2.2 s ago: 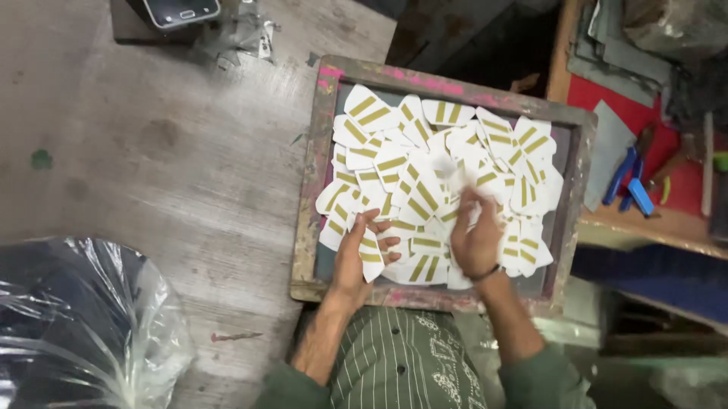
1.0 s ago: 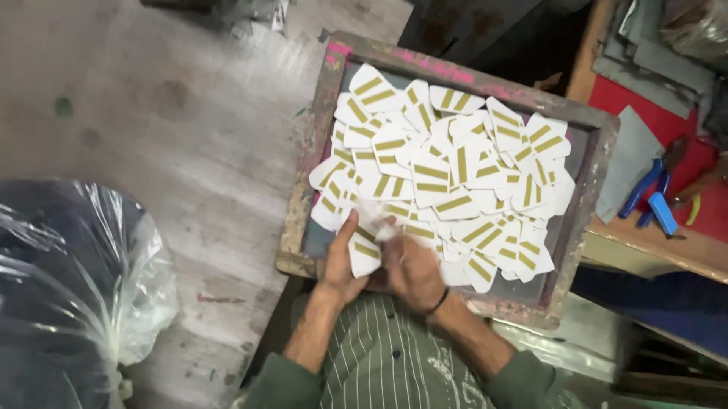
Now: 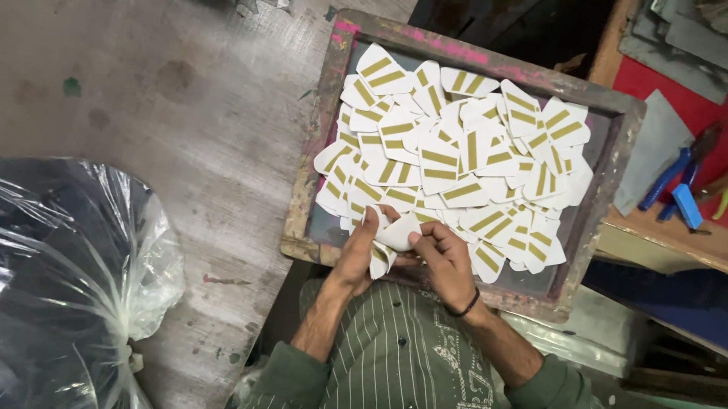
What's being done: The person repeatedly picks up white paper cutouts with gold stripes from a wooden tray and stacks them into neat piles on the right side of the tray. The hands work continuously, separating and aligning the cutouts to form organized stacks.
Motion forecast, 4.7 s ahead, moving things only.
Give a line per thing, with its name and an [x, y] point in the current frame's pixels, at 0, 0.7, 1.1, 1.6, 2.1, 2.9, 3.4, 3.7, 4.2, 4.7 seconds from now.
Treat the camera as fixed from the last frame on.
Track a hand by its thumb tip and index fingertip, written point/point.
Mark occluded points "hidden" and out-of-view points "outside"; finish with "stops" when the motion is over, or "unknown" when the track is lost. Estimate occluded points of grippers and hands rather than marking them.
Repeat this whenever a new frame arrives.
stack of white gold-striped cutouts: [379, 252] [366, 235] [369, 242] [386, 237] [384, 238] [379, 228] [389, 220] [394, 210] [392, 216] [390, 228]
left hand: [366, 209]/[397, 217] [354, 204]/[382, 206] [353, 207]/[374, 200] [383, 207]/[403, 204] [384, 221]/[400, 205] [385, 208]/[387, 188] [372, 180]/[407, 185] [374, 173]/[414, 185] [374, 186]/[402, 184] [393, 205]/[400, 189]
right hand: [416, 237]/[410, 237] [446, 188]/[438, 170] [460, 175]/[459, 156] [453, 219]/[458, 202] [452, 202]/[450, 183] [400, 240]/[397, 227] [450, 178]/[439, 161] [445, 167]/[443, 158] [464, 192]/[455, 187] [421, 249]/[413, 234]

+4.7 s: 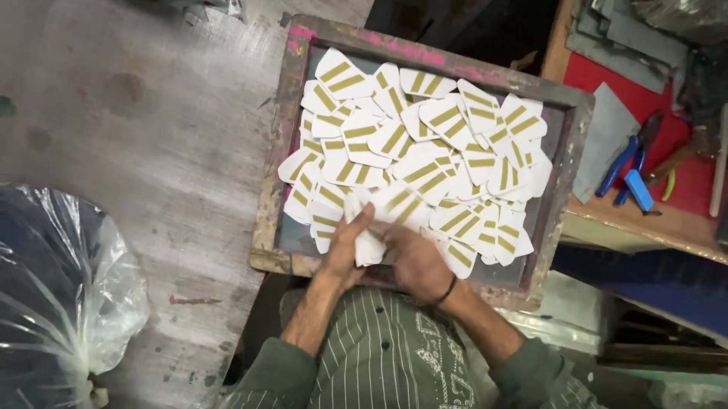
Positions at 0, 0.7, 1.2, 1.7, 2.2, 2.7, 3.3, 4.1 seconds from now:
stack of white gold-striped cutouts: [364, 233] [360, 237] [360, 240] [360, 241] [355, 240] [347, 242] [333, 240] [350, 240]
left hand: [365, 209]/[373, 192] [350, 216]/[363, 201] [376, 226]/[371, 207] [349, 212]/[369, 212] [354, 218]/[372, 212] [348, 225]/[359, 209] [329, 221]/[341, 205] [357, 239]/[354, 205]
right hand: [397, 251]/[389, 236] [421, 193]/[425, 170] [414, 207]/[427, 183] [429, 212]/[436, 190] [383, 264]/[382, 254] [445, 137]/[435, 101] [380, 188]/[382, 161] [387, 267]/[382, 252]

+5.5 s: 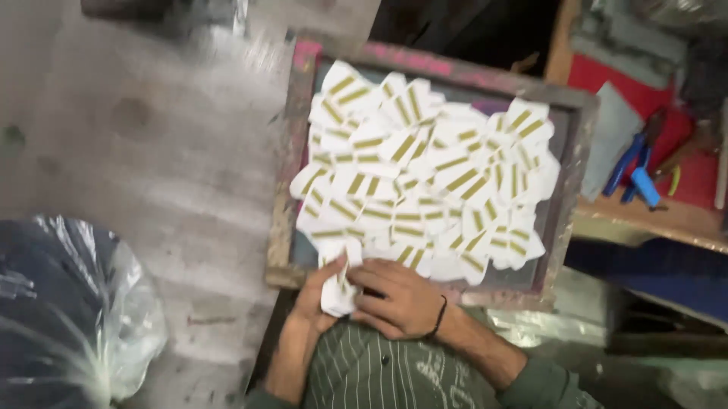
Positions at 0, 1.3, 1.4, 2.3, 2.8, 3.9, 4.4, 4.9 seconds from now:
stack of white gold-striped cutouts: [339, 277] [382, 271] [369, 279] [292, 317] [321, 255] [384, 266] [396, 262] [399, 264]
left hand: [333, 257]/[359, 256] [395, 261]/[388, 231] [377, 262]/[369, 236] [282, 305]/[292, 278] [318, 257]/[340, 224] [393, 267]/[396, 229] [409, 261]/[399, 221] [413, 265]/[402, 219]
right hand: [371, 292]/[367, 276] [415, 273]/[406, 251] [421, 253]/[424, 238] [324, 248]/[322, 236] [430, 177]/[449, 146] [455, 230]/[456, 211] [449, 224]/[441, 199] [462, 225]/[460, 211]

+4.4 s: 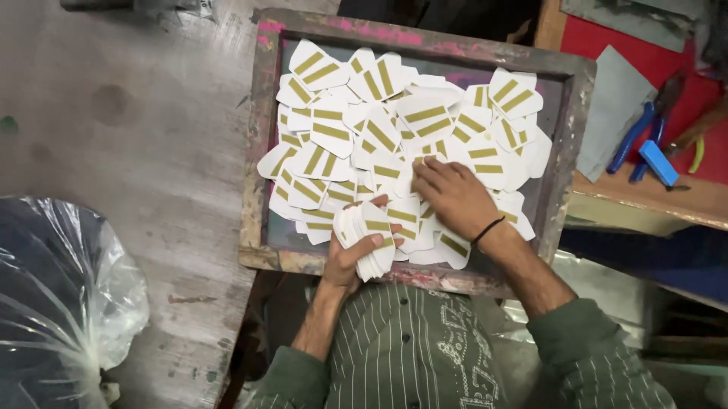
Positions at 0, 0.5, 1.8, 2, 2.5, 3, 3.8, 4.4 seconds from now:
stack of white gold-striped cutouts: [366, 239] [369, 241] [357, 250] [362, 253] [360, 257] [363, 231] [364, 248] [367, 253]
white gold-striped cutout: hidden hidden [375, 236] [391, 252] [388, 240] hidden hidden hidden
white gold-striped cutout: hidden hidden hidden hidden hidden hidden [398, 204] [447, 172]
left hand: [377, 237]/[371, 198] [382, 240]/[375, 196] [369, 248]/[362, 210] [370, 254]/[366, 213] [381, 259]/[372, 215] [360, 219]/[372, 189] [360, 248]/[379, 224] [366, 252]/[384, 212]
right hand: [428, 201]/[416, 175] [438, 201]/[435, 186] [391, 260]/[385, 245] [405, 247]/[394, 245] [415, 244]/[409, 239] [434, 188]/[431, 184] [412, 229]/[407, 214] [460, 192]/[462, 177]

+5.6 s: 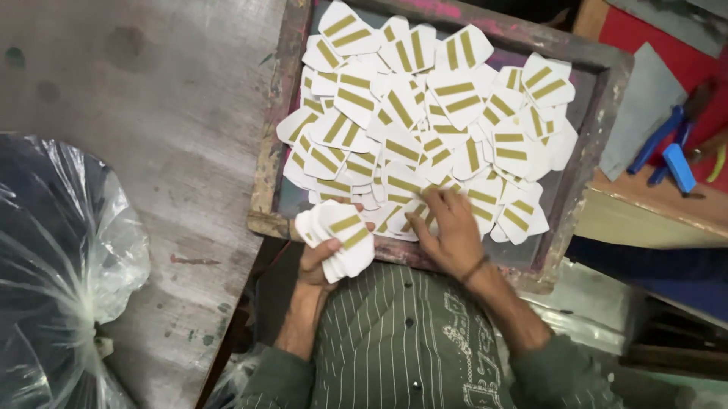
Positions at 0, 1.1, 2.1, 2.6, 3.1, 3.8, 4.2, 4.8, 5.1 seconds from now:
stack of white gold-striped cutouts: [339, 240] [340, 247] [360, 248] [340, 239] [364, 234] [381, 232] [351, 231] [130, 154] [112, 140]
white gold-striped cutout: hidden hidden [413, 125] [384, 132] stops
left hand: [339, 248]/[346, 205] [314, 250]/[351, 203] [352, 254]/[381, 207] [330, 240]/[357, 189] [355, 233]/[377, 187] [374, 228]/[394, 193] [353, 231]/[371, 192] [207, 207]/[86, 149] [186, 202]/[90, 131]
right hand: [412, 216]/[421, 197] [439, 198]/[430, 180] [405, 203]/[408, 156] [424, 174]/[423, 147] [443, 188]/[437, 169] [415, 240]/[408, 220] [376, 267]/[369, 252] [198, 174]/[145, 127] [183, 180]/[138, 119]

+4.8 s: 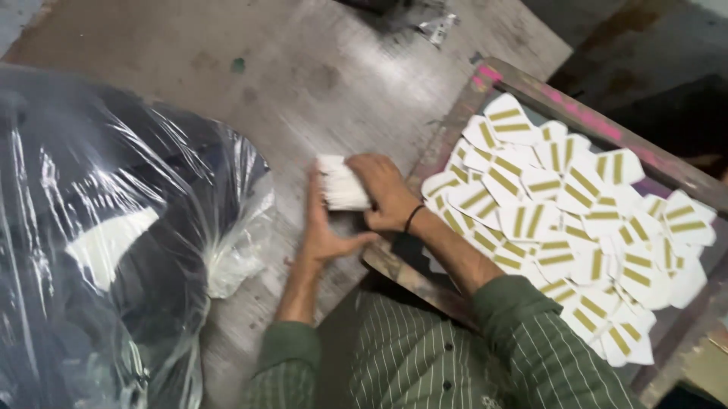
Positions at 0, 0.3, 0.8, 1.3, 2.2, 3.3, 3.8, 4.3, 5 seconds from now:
stack of white gold-striped cutouts: [344, 184] [340, 175] [339, 169] [350, 188] [652, 388] outside outside stops
bunch of white gold-striped cutouts: hidden hidden hidden hidden hidden [654, 340] [639, 313] [653, 355] [709, 225]
bunch of white gold-striped cutouts: hidden hidden hidden hidden [695, 230] [642, 260] [655, 261] [560, 166] [513, 188]
left hand: [374, 240]/[307, 168] [365, 234]/[308, 153] [370, 239]/[322, 160] [366, 228]/[330, 170] [696, 279]/outside [625, 296]/[693, 265] [659, 296]/[684, 304] [570, 190]/[556, 143] [482, 225]/[464, 185]
right hand: [370, 209]/[349, 161] [356, 210]/[345, 152] [351, 212]/[347, 160] [356, 214]/[348, 173] [635, 408]/[686, 390] [717, 243]/outside [627, 339]/[684, 293] [662, 372]/[650, 343] [719, 238]/[722, 207]

